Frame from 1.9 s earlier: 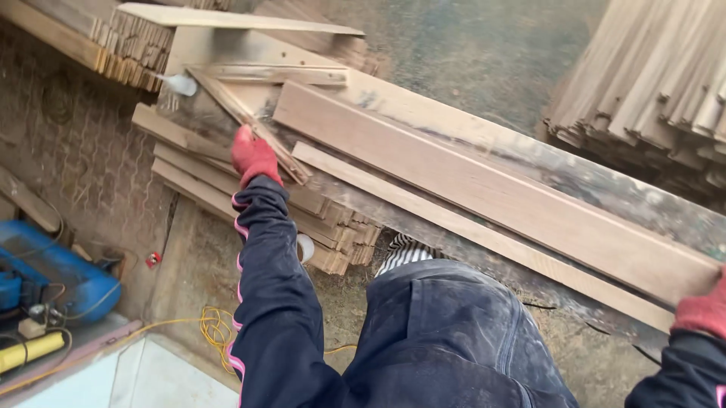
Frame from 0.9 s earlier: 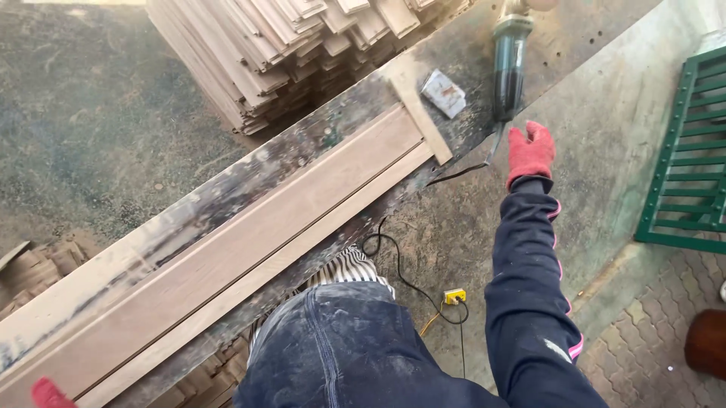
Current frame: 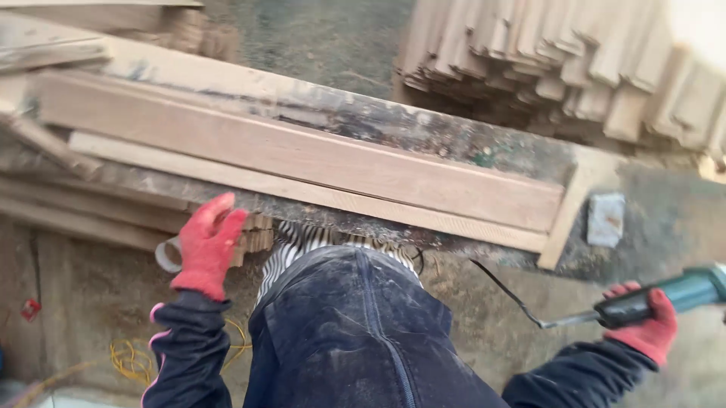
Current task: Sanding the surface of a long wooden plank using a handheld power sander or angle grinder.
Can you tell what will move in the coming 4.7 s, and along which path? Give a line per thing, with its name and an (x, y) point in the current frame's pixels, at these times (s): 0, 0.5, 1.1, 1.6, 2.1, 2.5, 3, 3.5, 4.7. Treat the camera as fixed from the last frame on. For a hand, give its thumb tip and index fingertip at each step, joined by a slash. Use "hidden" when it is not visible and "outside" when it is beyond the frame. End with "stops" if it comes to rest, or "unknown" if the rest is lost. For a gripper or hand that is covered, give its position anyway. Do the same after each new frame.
teal angle grinder with sanding disc: (681, 294) (400, 343) (254, 245) (274, 225) (282, 233) (274, 232) (259, 198) (244, 186) (82, 166)
left hand: (240, 217)/(228, 199) (337, 351)/(399, 302) (268, 252)/(290, 217) (277, 229)/(308, 219) (283, 276)/(319, 221) (308, 248)/(316, 222) (295, 228)/(303, 197) (276, 214)/(288, 188) (121, 172)/(133, 161)
right hand: (655, 292)/(638, 281) (388, 394)/(377, 326) (234, 309)/(277, 261) (273, 299)/(311, 259) (297, 306)/(332, 260) (269, 301)/(295, 272) (240, 255)/(271, 241) (229, 242)/(260, 231) (85, 227)/(116, 198)

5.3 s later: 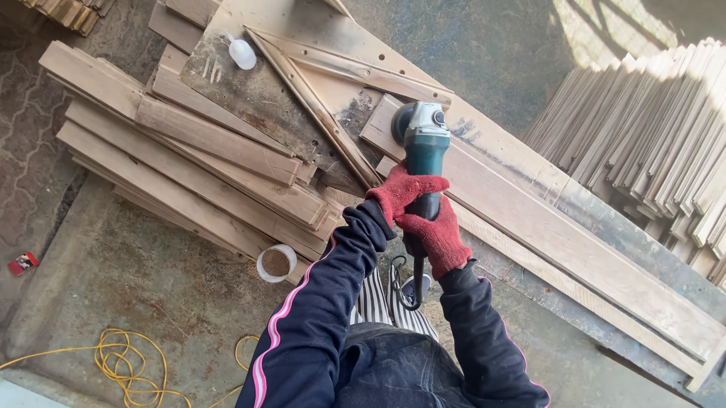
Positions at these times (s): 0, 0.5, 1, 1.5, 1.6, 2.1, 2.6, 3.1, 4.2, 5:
teal angle grinder with sanding disc: (424, 156) (449, 171) (576, 270) (466, 181) (439, 163) (451, 168) (543, 233) (400, 139) (538, 237) (508, 225)
left hand: (443, 180)/(427, 164) (467, 201)/(449, 184) (580, 300)/(557, 267) (482, 206)/(462, 188) (457, 189)/(438, 174) (465, 192)/(446, 178) (556, 262)/(535, 236) (420, 159)/(399, 151) (552, 269)/(531, 241) (522, 255)/(504, 231)
right hand: (390, 217)/(416, 204) (411, 237)/(437, 219) (523, 305)/(542, 303) (426, 241)/(450, 224) (405, 228)/(429, 207) (426, 238)/(445, 213) (502, 281)/(521, 273) (388, 213)/(408, 183) (496, 292)/(515, 279) (471, 283)/(486, 271)

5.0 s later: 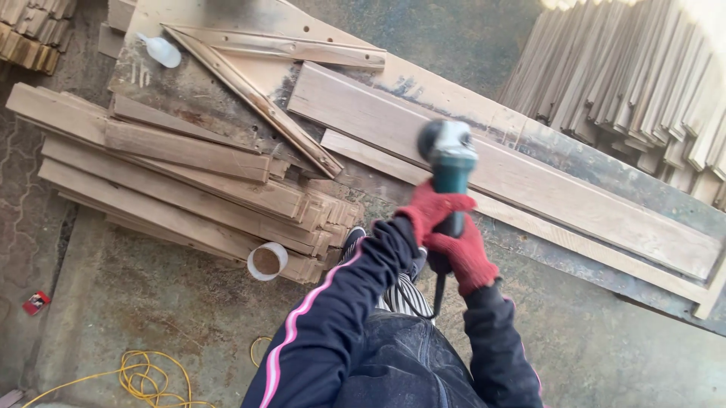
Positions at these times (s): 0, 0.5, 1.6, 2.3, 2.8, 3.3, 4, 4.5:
teal angle grinder with sanding disc: (450, 175) (454, 175) (423, 175) (435, 176) (555, 220) (485, 191) (501, 199) (484, 191)
left hand: (471, 203)/(455, 183) (475, 205)/(457, 186) (441, 189)/(418, 180) (460, 197)/(438, 183) (571, 253)/(545, 229) (510, 223)/(488, 204) (526, 230)/(502, 211) (510, 218)/(486, 201)
right hand: (418, 239)/(436, 225) (417, 243)/(438, 226) (421, 248)/(434, 216) (423, 246)/(437, 216) (508, 271)/(525, 260) (454, 256)/(470, 235) (466, 265)/(481, 243) (451, 259)/(468, 239)

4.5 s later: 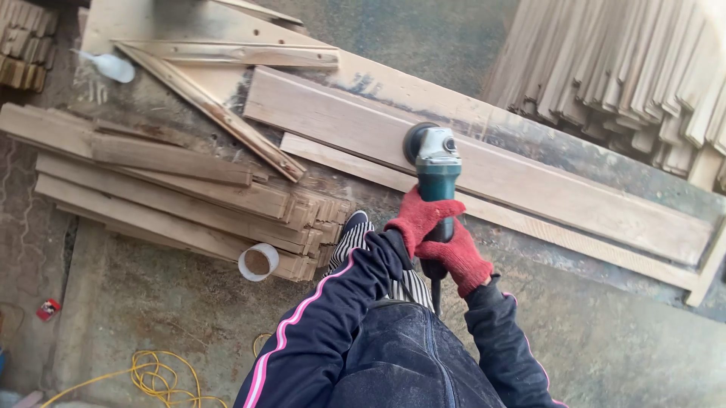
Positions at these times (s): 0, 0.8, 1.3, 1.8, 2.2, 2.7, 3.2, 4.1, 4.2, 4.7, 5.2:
teal angle grinder with sanding disc: (437, 181) (278, 114) (498, 201) (406, 163) (264, 135) (441, 195) (390, 162) (325, 133) (298, 126) (401, 149) (538, 207)
left hand: (464, 207)/(443, 190) (314, 125)/(303, 125) (521, 231)/(496, 212) (433, 167)/(421, 163) (296, 130)/(294, 134) (459, 200)/(450, 187) (412, 163)/(406, 157) (350, 132)/(347, 132) (322, 127)/(323, 130) (420, 147)/(420, 153) (559, 222)/(541, 205)
right hand: (405, 253)/(425, 232) (278, 192)/(295, 167) (457, 268)/(471, 252) (390, 240)/(407, 221) (266, 184)/(282, 180) (419, 250)/(423, 228) (375, 217)/(379, 198) (308, 184)/(318, 169) (284, 175)/(296, 164) (389, 194)/(393, 186) (521, 253)/(515, 242)

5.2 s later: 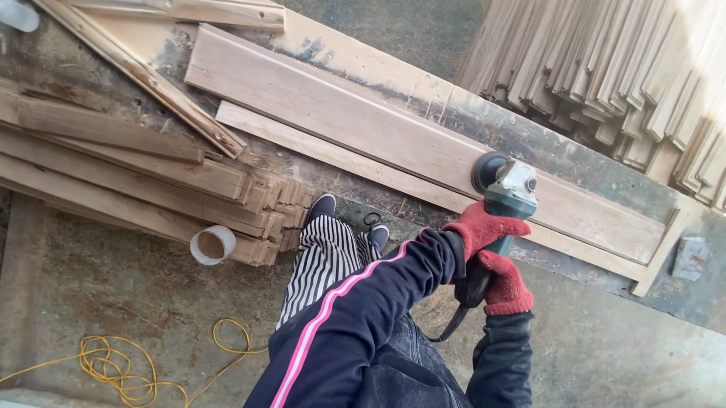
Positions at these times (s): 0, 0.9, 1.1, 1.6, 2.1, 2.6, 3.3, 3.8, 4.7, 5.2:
teal angle grinder with sanding disc: (505, 213) (199, 99) (257, 127) (210, 122) (411, 184) (288, 142) (266, 137) (452, 208) (425, 188) (403, 180)
left hand: (524, 231)/(508, 211) (237, 100)/(241, 103) (280, 128)/(282, 126) (245, 126)/(246, 127) (427, 196)/(421, 181) (318, 145)/(316, 142) (294, 139)/(294, 142) (471, 223)/(459, 209) (448, 198)/(436, 190) (426, 192)/(414, 182)
right hand: (484, 257)/(479, 246) (181, 166)/(202, 154) (231, 189)/(249, 175) (192, 173)/(215, 161) (377, 236)/(383, 219) (260, 203)/(273, 188) (245, 190)/(261, 179) (422, 249)/(425, 240) (405, 231)/(410, 224) (377, 230)/(383, 221)

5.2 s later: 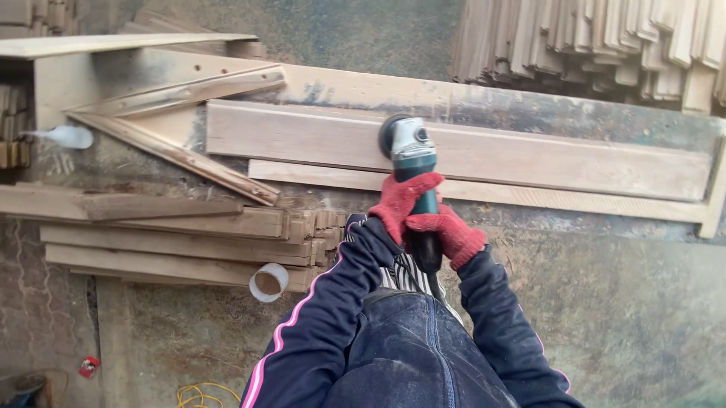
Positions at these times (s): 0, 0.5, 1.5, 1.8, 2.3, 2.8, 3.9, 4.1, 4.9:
teal angle grinder with sanding disc: (415, 175) (249, 145) (277, 150) (451, 191) (412, 170) (235, 152) (297, 161) (240, 161) (254, 133)
left hand: (441, 180)/(427, 174) (276, 136)/(273, 140) (308, 145)/(303, 146) (476, 197)/(461, 184) (431, 171)/(418, 163) (266, 142)/(264, 145) (319, 153)/(313, 152) (264, 151)/(263, 152) (276, 126)/(278, 127)
right hand: (402, 227)/(405, 217) (252, 198)/(262, 187) (269, 209)/(282, 197) (436, 239)/(434, 231) (402, 220)/(403, 210) (228, 208)/(242, 198) (291, 212)/(298, 201) (241, 214)/(254, 203) (253, 192)/(265, 185)

